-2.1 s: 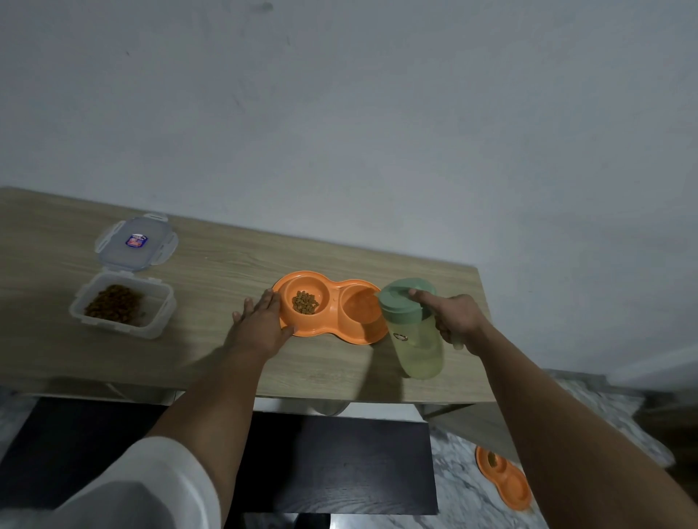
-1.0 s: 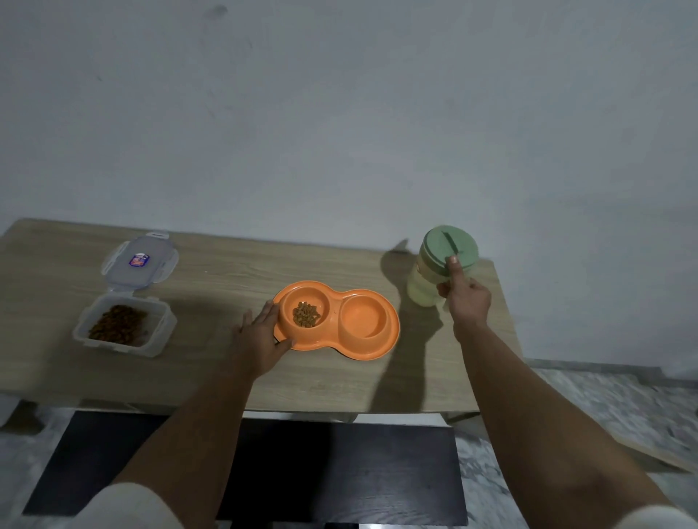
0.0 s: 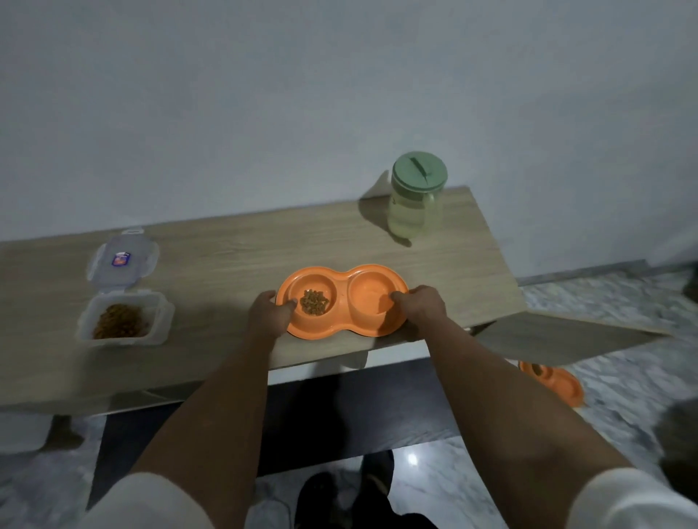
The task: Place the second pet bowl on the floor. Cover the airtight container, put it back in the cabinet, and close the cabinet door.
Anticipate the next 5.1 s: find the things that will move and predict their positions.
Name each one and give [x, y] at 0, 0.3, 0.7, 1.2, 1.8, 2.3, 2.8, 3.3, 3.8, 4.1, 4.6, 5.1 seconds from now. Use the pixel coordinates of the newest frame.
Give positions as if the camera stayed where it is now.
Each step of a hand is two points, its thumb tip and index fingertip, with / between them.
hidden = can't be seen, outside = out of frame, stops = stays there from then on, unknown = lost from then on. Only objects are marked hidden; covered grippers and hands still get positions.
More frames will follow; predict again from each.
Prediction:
orange double pet bowl: [342, 301] [354, 335] [401, 406] [552, 497] outside outside outside [647, 354] [575, 348] [568, 347] [603, 343] [603, 343]
left hand: [295, 300]/[276, 296] [303, 327]/[295, 320] [347, 381]/[348, 377] [499, 449]/[495, 433] outside outside outside [632, 334]/[615, 333] [559, 335]/[552, 333] [558, 336]/[544, 331] [600, 340]/[588, 334] outside
right hand: [391, 293]/[404, 302] [401, 342]/[420, 350] [463, 440]/[477, 451] outside outside outside outside [677, 370]/[682, 378] [598, 358]/[600, 365] [590, 358]/[591, 363] [622, 364]/[626, 365] outside

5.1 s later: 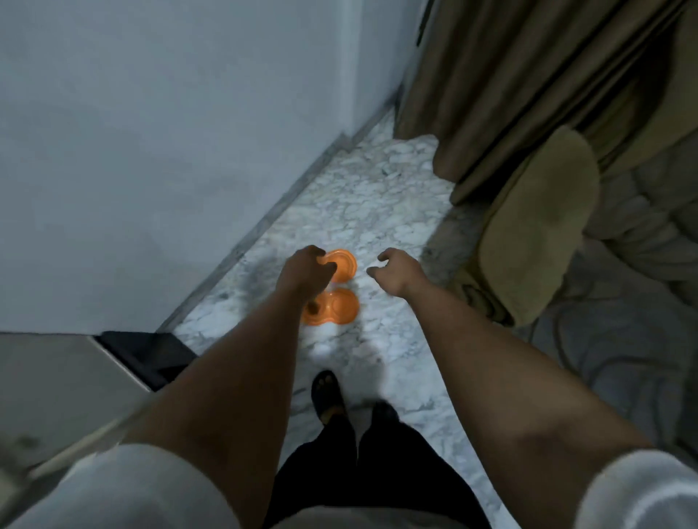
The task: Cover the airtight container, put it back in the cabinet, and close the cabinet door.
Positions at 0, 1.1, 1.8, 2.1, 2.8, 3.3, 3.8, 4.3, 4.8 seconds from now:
left hand: [335, 266]/[324, 255] outside unknown
right hand: [367, 269]/[379, 258] outside outside outside outside outside outside outside outside

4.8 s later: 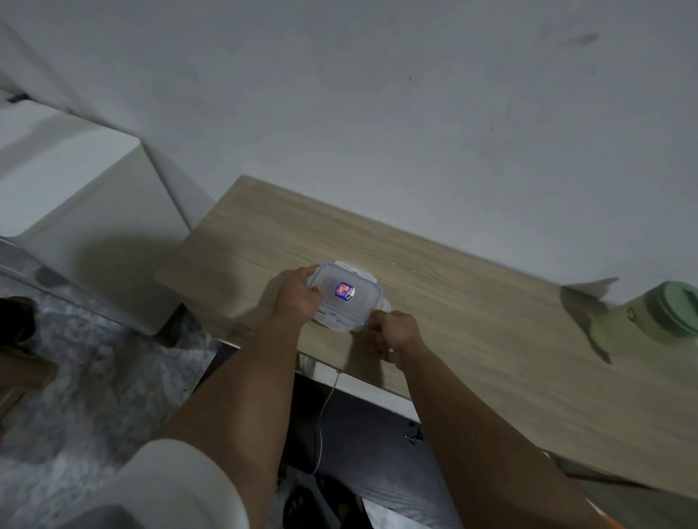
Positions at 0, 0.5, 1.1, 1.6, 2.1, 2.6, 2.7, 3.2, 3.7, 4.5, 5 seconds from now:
clear plastic cat food container: [342, 307] [343, 306] [342, 304] [347, 303] [348, 299] [374, 335] [390, 359] outside outside [578, 493] [560, 451]
clear container lid with sticker: [345, 293] [344, 294] [343, 294] [347, 295] [348, 293] [376, 328] [394, 350] outside outside [582, 486] [563, 445]
left hand: [312, 291]/[312, 273] [313, 292]/[317, 276] [314, 289]/[316, 271] [335, 319]/[320, 265] [342, 316]/[328, 276] [349, 348]/[347, 326] [362, 370]/[361, 339] outside outside [556, 494]/[554, 475] [543, 454]/[535, 457]
right hand: [370, 316]/[374, 322] [371, 311]/[372, 313] [372, 312]/[367, 318] [346, 296]/[357, 287] [350, 296]/[363, 292] [397, 328]/[398, 344] [420, 352]/[417, 365] outside outside [611, 499]/[595, 499] [583, 456]/[579, 450]

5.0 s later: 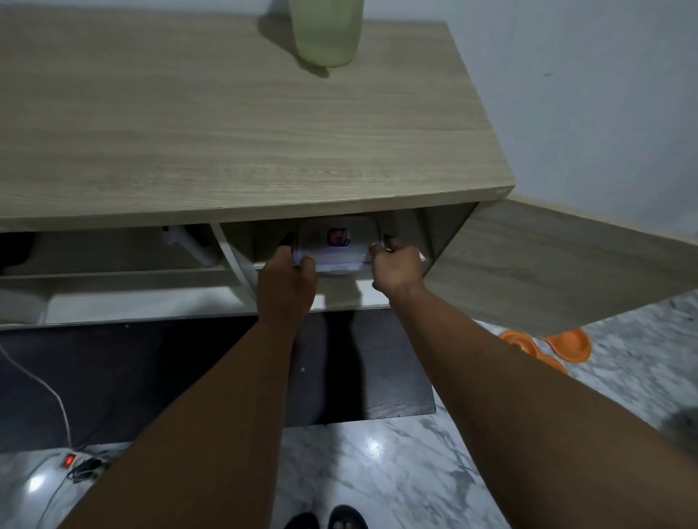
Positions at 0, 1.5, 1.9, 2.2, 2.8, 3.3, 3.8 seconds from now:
wooden cabinet door: [556, 267] [556, 267] [562, 277] [562, 325] [388, 325] [348, 258] [347, 247]
left hand: [304, 257]/[300, 268] [456, 278]/[435, 264] [655, 237]/[580, 250] [600, 304]/[576, 319] [308, 387]/[326, 395] [183, 167]/[235, 231] [206, 140]/[249, 188]
right hand: [370, 243]/[374, 242] [578, 221]/[570, 225] outside/[682, 257] [681, 339]/[673, 348] [400, 280]/[408, 279] [366, 143]/[340, 204] [355, 142]/[347, 178]

